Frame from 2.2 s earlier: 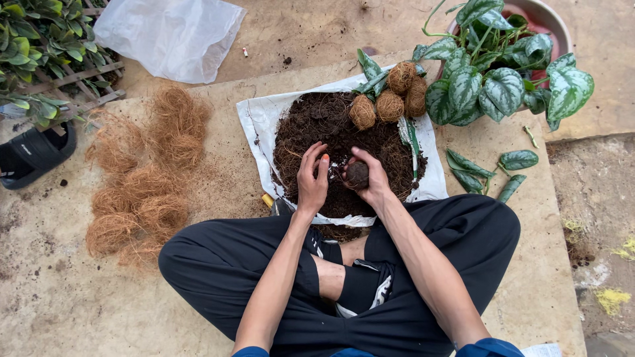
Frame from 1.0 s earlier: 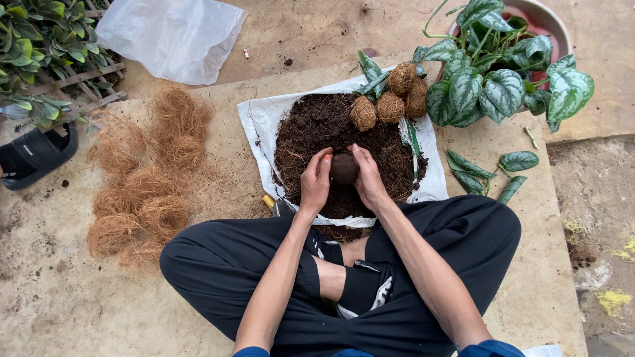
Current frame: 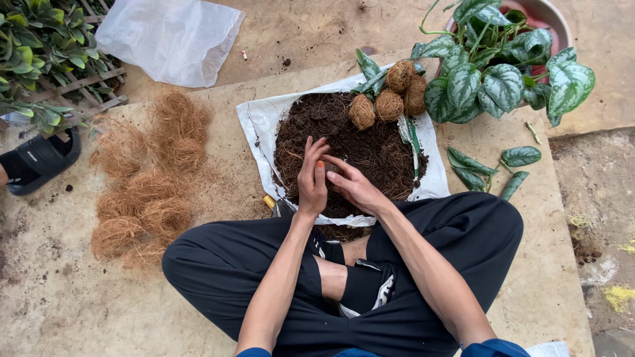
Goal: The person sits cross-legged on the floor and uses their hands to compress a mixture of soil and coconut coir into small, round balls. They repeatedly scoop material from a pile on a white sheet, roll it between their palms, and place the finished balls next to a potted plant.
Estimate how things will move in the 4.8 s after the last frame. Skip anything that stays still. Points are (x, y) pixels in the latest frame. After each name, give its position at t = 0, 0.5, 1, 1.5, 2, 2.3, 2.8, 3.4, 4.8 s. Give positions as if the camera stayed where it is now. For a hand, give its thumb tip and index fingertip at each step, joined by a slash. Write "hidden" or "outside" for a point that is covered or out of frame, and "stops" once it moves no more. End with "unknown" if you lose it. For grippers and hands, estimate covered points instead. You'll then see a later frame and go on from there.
dark round soil ball: (328, 176) (335, 165) (328, 165) (324, 174) (326, 172) (328, 172) (322, 174) stops
left hand: (321, 163)/(327, 149) (320, 160)/(331, 147) (305, 156)/(323, 144) (310, 158)/(326, 150) (317, 158)/(327, 149) (320, 158)/(327, 149) (311, 155)/(320, 158) (310, 156)/(319, 156) (314, 159)/(315, 151)
right hand: (330, 174)/(323, 157) (329, 177)/(334, 150) (325, 178)/(332, 150) (323, 173)/(323, 160) (328, 168)/(324, 157) (330, 165)/(326, 156) (342, 160)/(341, 157) (321, 177)/(325, 157) (319, 181)/(323, 162)

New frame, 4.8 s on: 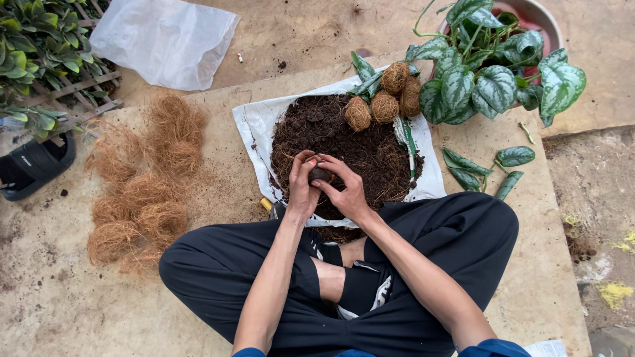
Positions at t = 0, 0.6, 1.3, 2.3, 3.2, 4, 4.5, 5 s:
dark round soil ball: (319, 177) (346, 162) (348, 172) (340, 174) (305, 176) stops
left hand: (311, 161)/(311, 153) (319, 161)/(324, 145) (324, 165)/(323, 154) (325, 164)/(325, 154) (297, 158)/(305, 159) stops
right hand: (315, 183)/(320, 164) (363, 148)/(346, 147) (350, 153)/(348, 154) (344, 155)/(336, 159) (324, 178)/(318, 167) (330, 185)/(335, 165) (326, 182)/(326, 158) (331, 198)/(316, 180)

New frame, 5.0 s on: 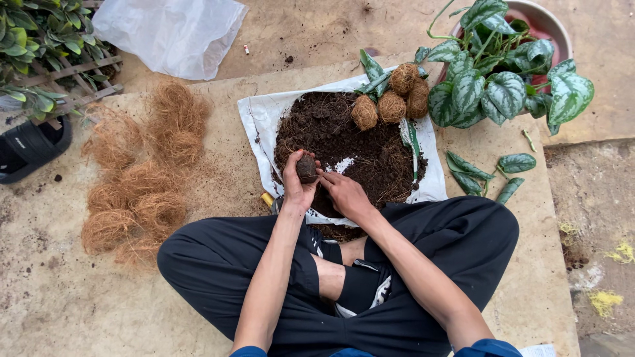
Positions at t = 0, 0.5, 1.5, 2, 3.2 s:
dark round soil ball: (307, 169) (308, 162) (310, 164) (324, 168) (319, 169)
left hand: (299, 152)/(305, 154) (295, 152)/(305, 149) (300, 152)/(308, 149) (316, 154)/(322, 156) (313, 153)/(317, 157)
right hand: (335, 193)/(320, 175) (337, 171)/(336, 160) (367, 143)/(367, 169) (392, 138)/(379, 166) (377, 142)/(361, 162)

